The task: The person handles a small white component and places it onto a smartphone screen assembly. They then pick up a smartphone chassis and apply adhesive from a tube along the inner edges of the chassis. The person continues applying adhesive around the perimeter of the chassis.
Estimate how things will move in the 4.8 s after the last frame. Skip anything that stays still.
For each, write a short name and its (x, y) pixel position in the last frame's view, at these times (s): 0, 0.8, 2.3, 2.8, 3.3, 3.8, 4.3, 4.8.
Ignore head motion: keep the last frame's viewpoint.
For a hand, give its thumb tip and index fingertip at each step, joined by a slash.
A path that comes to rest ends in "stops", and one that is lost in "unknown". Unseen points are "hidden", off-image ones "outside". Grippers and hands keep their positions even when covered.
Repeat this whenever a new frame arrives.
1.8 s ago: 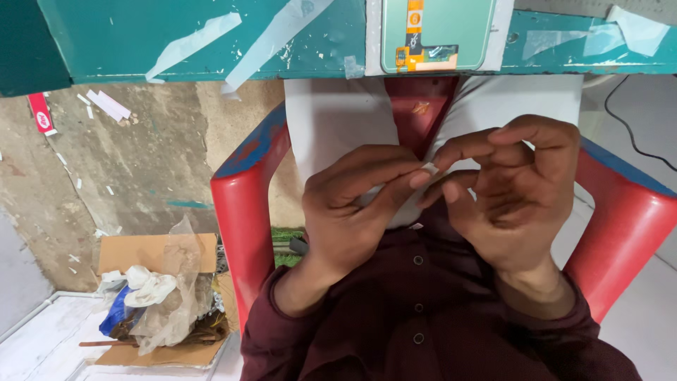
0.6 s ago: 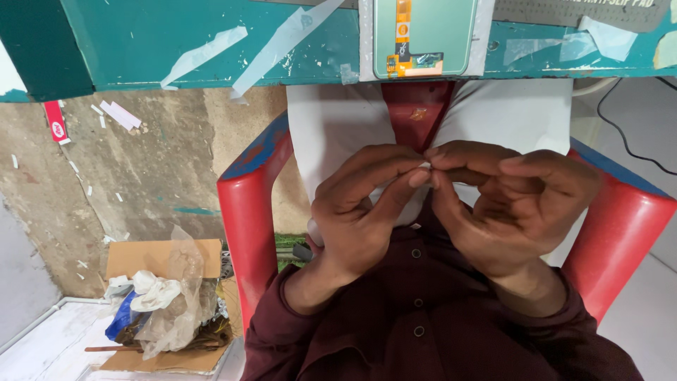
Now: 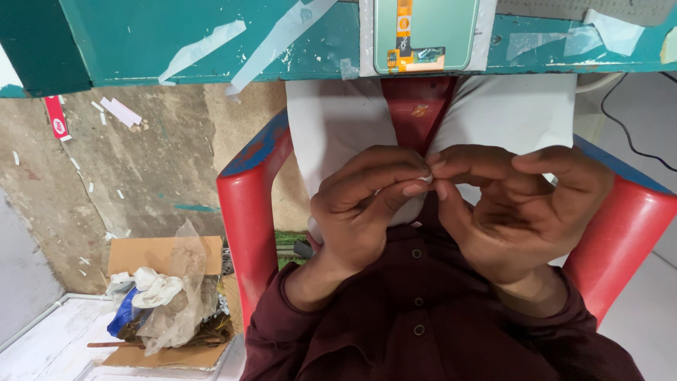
small white adhesive strip: (426, 179) (438, 196) (437, 196) (439, 202) (440, 193) (432, 187) (438, 200) (439, 191)
left hand: (420, 186)/(421, 173) (433, 200)/(431, 187) (434, 202)/(432, 185) (437, 213)/(436, 193) (431, 199)/(432, 191) (431, 195)/(430, 181) (436, 204)/(433, 191) (428, 193)/(431, 185)
right hand: (440, 181)/(515, 151) (439, 186)/(521, 178) (445, 195)/(531, 195) (457, 189)/(489, 201) (451, 180)/(530, 161) (442, 178)/(517, 204) (442, 182)/(521, 194) (456, 178)/(536, 159)

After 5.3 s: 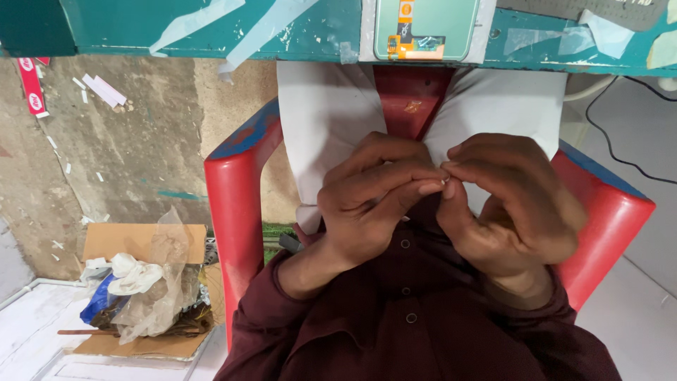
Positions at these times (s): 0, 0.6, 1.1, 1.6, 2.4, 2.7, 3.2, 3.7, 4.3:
small white adhesive strip: (444, 181) (436, 168) (442, 171) (434, 175) (441, 200) (447, 198) (435, 170) (453, 170) (435, 167)
left hand: (435, 185)/(436, 171) (425, 176)/(432, 167) (427, 178)/(431, 165) (423, 178)/(429, 169) (424, 188)/(431, 186) (429, 195)/(433, 191) (419, 173)/(423, 166) (406, 176)/(436, 163) (420, 168)/(424, 161)
right hand: (443, 164)/(458, 158) (450, 170)/(446, 170) (437, 156)/(458, 155) (481, 170)/(463, 172) (433, 198)/(447, 192) (445, 203)/(453, 199) (440, 182)/(447, 153) (447, 157)/(459, 153) (445, 169)/(450, 152)

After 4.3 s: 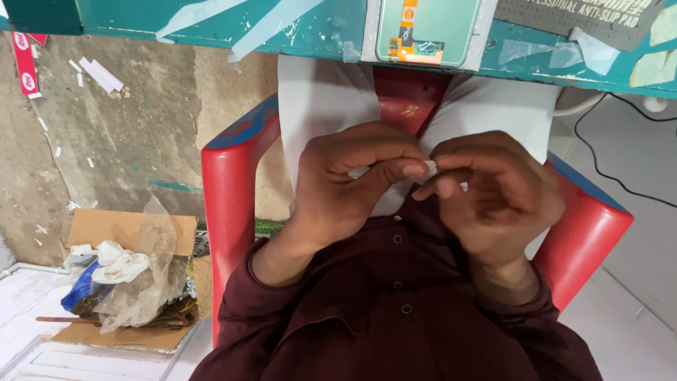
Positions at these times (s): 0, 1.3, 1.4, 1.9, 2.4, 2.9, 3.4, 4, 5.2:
small white adhesive strip: (431, 167) (410, 165) (419, 160) (429, 142) (432, 111) (420, 108) (429, 83) (419, 80) (420, 72)
left hand: (416, 168)/(421, 161) (398, 159)/(401, 156) (403, 158)/(407, 152) (407, 137)/(418, 130) (399, 128)/(420, 102) (383, 112)/(377, 98) (392, 97)/(388, 83) (376, 93)/(385, 88) (381, 84)/(378, 75)
right hand: (440, 170)/(446, 153) (442, 168)/(444, 175) (456, 174)/(443, 157) (446, 143)/(442, 142) (451, 115)/(445, 131) (447, 111)/(441, 116) (454, 87)/(443, 109) (455, 84)/(441, 104) (457, 81)/(442, 102)

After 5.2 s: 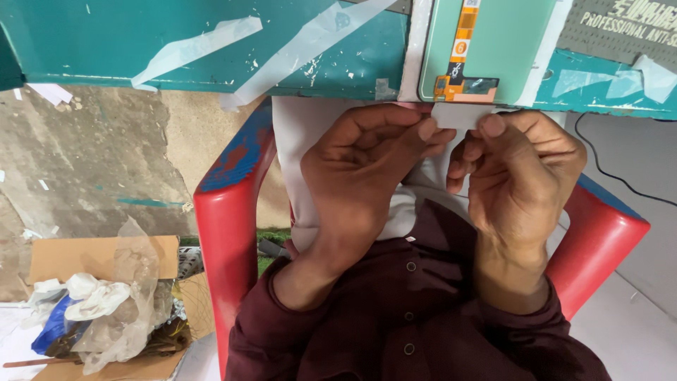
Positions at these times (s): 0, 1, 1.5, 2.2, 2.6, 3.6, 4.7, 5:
left hand: (421, 134)/(414, 121) (422, 135)/(417, 123) (420, 143)/(415, 113) (428, 128)/(410, 125) (427, 131)/(413, 125) (422, 125)/(414, 119) (431, 122)/(417, 119) (430, 122)/(419, 117)
right hand: (501, 122)/(482, 144) (504, 120)/(486, 150) (504, 121)/(489, 154) (507, 121)/(492, 160) (506, 117)/(489, 152) (505, 112)/(487, 145) (511, 108)/(489, 136) (522, 107)/(491, 135)

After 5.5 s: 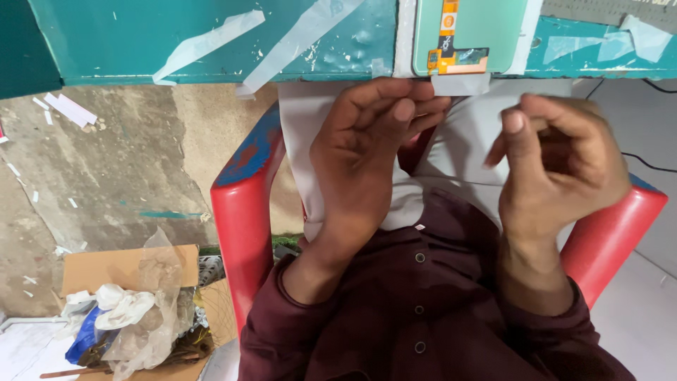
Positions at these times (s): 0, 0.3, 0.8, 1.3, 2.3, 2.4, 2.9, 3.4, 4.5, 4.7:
small white adhesive strip: (460, 85) (460, 85) (460, 85) (458, 72) (460, 65) (466, 62) (455, 69) (454, 72) (463, 67) (460, 65)
green smartphone screen assembly with orange flex cable: (469, 26) (469, 26) (469, 26) (469, 26) (469, 26) (469, 26) (479, 0) (475, 4) outside outside
left hand: (404, 109)/(408, 94) (414, 112)/(407, 95) (433, 98)/(404, 67) (449, 74)/(411, 5) (432, 68)/outside (435, 61)/outside (430, 74)/outside (426, 72)/(407, 13) (441, 66)/(401, 19) (439, 63)/(400, 17)
right hand: (509, 111)/(521, 103) (476, 102)/(521, 57) (474, 99)/(514, 52) (474, 101)/(513, 54) (502, 86)/(526, 60) (509, 80)/(530, 54) (468, 83)/(543, 39) (461, 69)/(542, 38) (487, 56)/(537, 24) (514, 39)/(534, 19)

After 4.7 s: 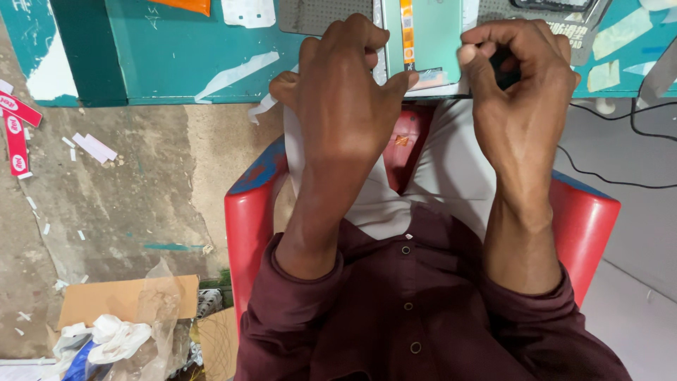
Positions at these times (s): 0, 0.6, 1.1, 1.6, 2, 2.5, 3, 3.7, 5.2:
left hand: (410, 78)/(380, 45) (411, 79)/(380, 48) (409, 77)/(378, 49) (411, 80)/(381, 47) (409, 77)/(382, 46) (410, 76)/(379, 39) (411, 75)/(379, 42) (408, 76)/(377, 44) (403, 65)/(377, 31)
right hand: (461, 59)/(471, 44) (461, 58)/(467, 45) (450, 71)/(467, 50) (428, 74)/(468, 58) (451, 52)/(470, 51) (429, 75)/(473, 50) (429, 78)/(471, 59) (444, 97)/(460, 71) (418, 103)/(398, 90)

